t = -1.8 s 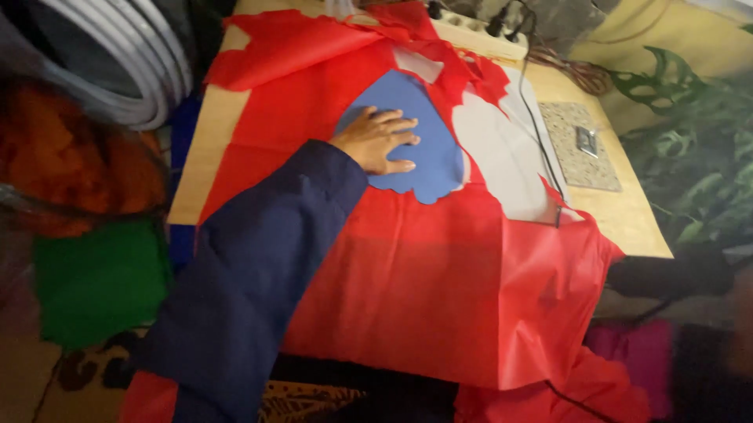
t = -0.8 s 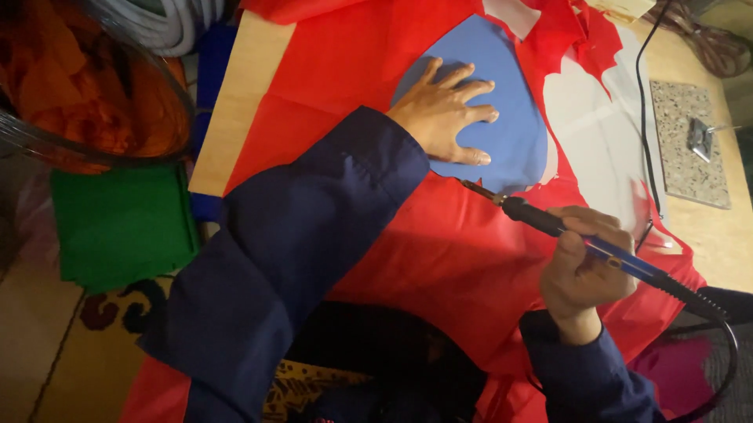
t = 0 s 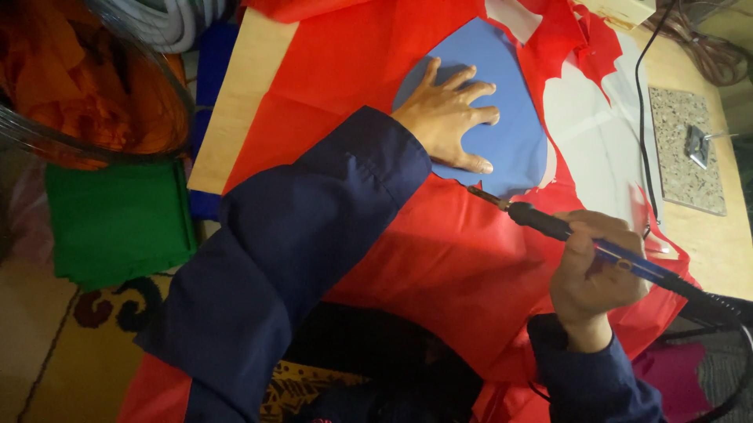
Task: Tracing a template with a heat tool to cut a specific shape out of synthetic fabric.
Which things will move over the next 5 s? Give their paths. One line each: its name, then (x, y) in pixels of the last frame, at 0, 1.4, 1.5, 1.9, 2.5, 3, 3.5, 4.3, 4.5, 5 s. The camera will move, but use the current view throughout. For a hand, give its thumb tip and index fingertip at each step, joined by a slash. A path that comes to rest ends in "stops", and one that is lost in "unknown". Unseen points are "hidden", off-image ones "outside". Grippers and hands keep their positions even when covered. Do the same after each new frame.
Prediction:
blue and black soldering iron: (579, 236) (603, 211) (606, 211) (608, 213) (610, 212) (613, 209) (610, 213) (582, 245) (581, 245) (575, 246)
right hand: (587, 225)/(588, 224) (626, 200)/(594, 201) (624, 200)/(595, 204) (623, 205)/(607, 204) (629, 199)/(605, 201) (632, 201)/(596, 200) (629, 206)/(610, 204) (578, 241)/(586, 237) (579, 239)/(587, 237) (573, 246)/(581, 240)

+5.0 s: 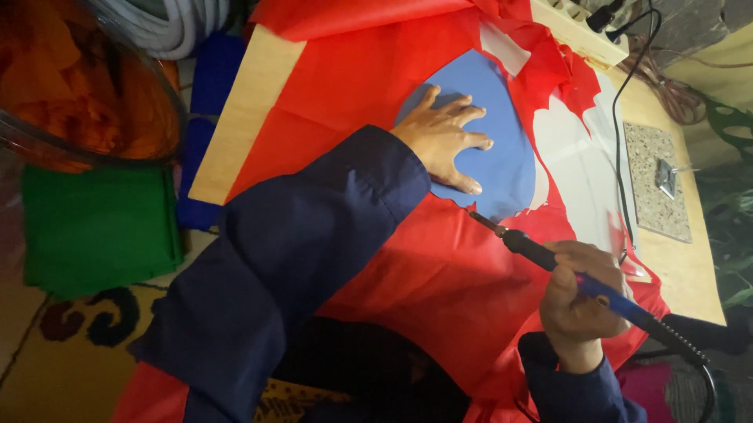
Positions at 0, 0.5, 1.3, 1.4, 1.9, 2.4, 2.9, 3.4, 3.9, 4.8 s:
blue and black soldering iron: (565, 267) (556, 261) (559, 254) (561, 258) (578, 255) (590, 252) (587, 253) (587, 251) (592, 248) (589, 258)
right hand: (563, 267)/(570, 262) (557, 262)/(565, 258) (561, 252)/(564, 249) (567, 250)/(566, 251) (587, 248)/(587, 247) (600, 241)/(594, 245) (596, 245)/(595, 248) (598, 240)/(593, 244) (600, 238)/(598, 243) (599, 250)/(597, 254)

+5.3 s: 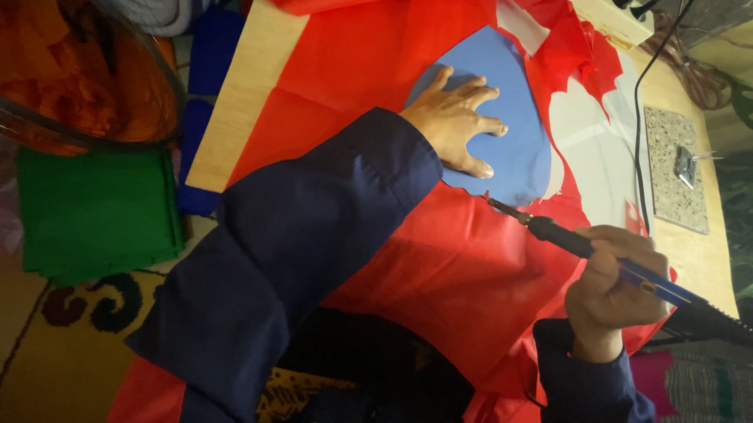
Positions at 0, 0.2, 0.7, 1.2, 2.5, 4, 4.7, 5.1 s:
blue and black soldering iron: (599, 253) (598, 253) (592, 255) (579, 248) (593, 260) (575, 230) (593, 232) (569, 242)
left hand: (490, 176)/(501, 134) (490, 177)/(501, 134) (490, 177)/(502, 134) (489, 177)/(502, 135) (479, 162)/(494, 127) stops
right hand: (609, 244)/(606, 250) (610, 247)/(608, 250) (597, 246)/(594, 247) (586, 239)/(585, 241) (598, 259)/(596, 251) (588, 219)/(583, 225) (609, 220)/(600, 223) (581, 236)/(580, 241)

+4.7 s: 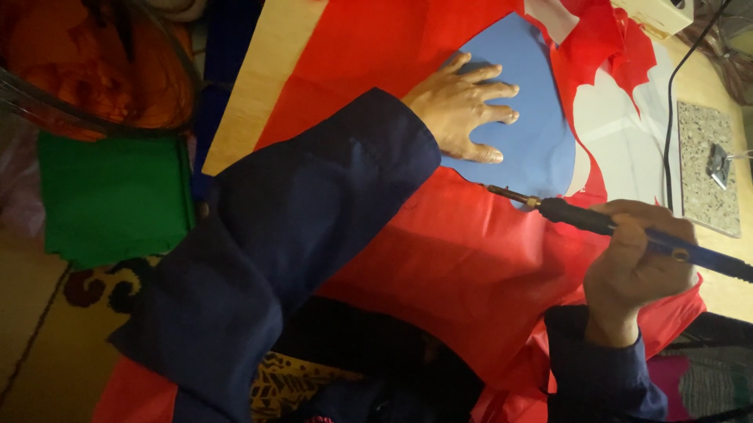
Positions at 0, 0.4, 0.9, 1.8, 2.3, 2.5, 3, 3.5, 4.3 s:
blue and black soldering iron: (619, 229) (594, 240) (575, 232) (609, 240) (574, 228) (563, 224) (556, 219) (577, 210) (590, 212)
left hand: (499, 161)/(513, 118) (499, 158)/(512, 118) (498, 159)/(511, 118) (497, 155)/(513, 119) (496, 152)/(509, 101) (496, 152)/(506, 103) stops
right hand: (637, 218)/(627, 221) (606, 234)/(605, 239) (581, 230)/(583, 228) (618, 229)/(614, 234) (581, 228)/(582, 227) (570, 226)/(572, 222) (564, 220)/(566, 213) (591, 201)/(584, 203) (607, 202)/(594, 205)

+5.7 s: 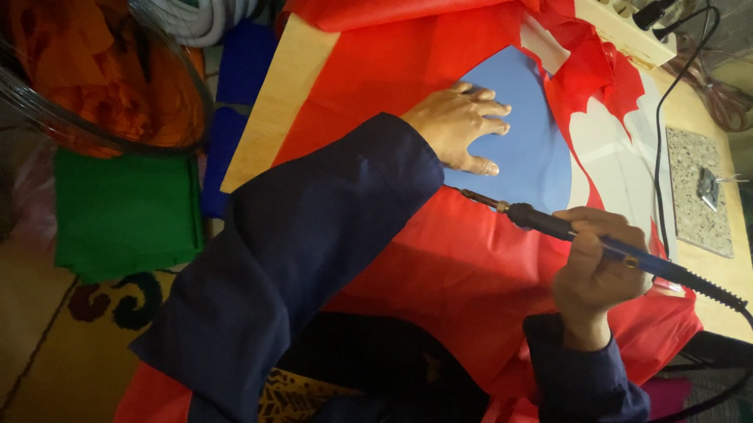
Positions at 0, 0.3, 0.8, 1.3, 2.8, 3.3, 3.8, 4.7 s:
blue and black soldering iron: (580, 234) (586, 237) (558, 233) (573, 233) outside (748, 206) (746, 203) (748, 212)
left hand: (495, 172)/(505, 129) (495, 173)/(505, 130) (496, 174)/(505, 129) (497, 173)/(506, 129) (493, 172)/(512, 128) (493, 170)/(511, 130) (495, 171)/(512, 132) (496, 176)/(490, 133)
right hand: (592, 226)/(585, 232) (598, 231)/(592, 235) (567, 234)/(563, 229) (587, 228)/(578, 227) outside (743, 238)/(733, 209) (745, 248)/(731, 206) (507, 103)/(502, 69)

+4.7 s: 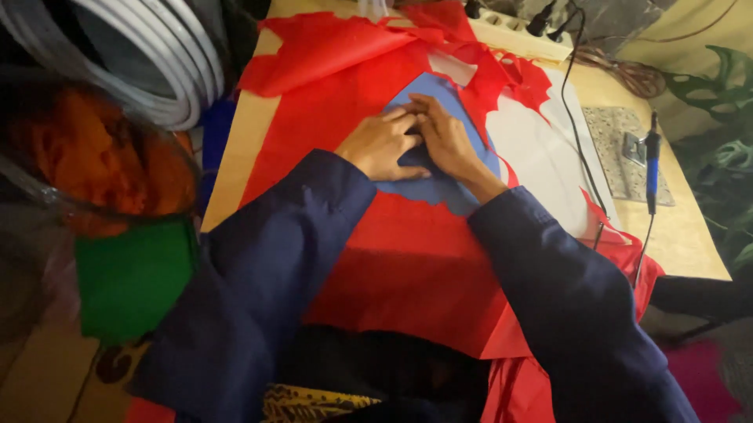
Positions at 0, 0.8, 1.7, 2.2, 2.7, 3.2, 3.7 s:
left hand: (429, 176)/(418, 143) (415, 239)/(416, 230) (398, 246)/(394, 202) (381, 261)/(376, 225) (454, 308)/(457, 245) (396, 195)/(395, 154) (390, 193)/(400, 166)
right hand: (420, 117)/(408, 93) (394, 140)/(389, 123) (392, 144)/(390, 122) (390, 144)/(390, 123) (391, 143)/(391, 123) (398, 144)/(392, 121) (435, 141)/(428, 108)

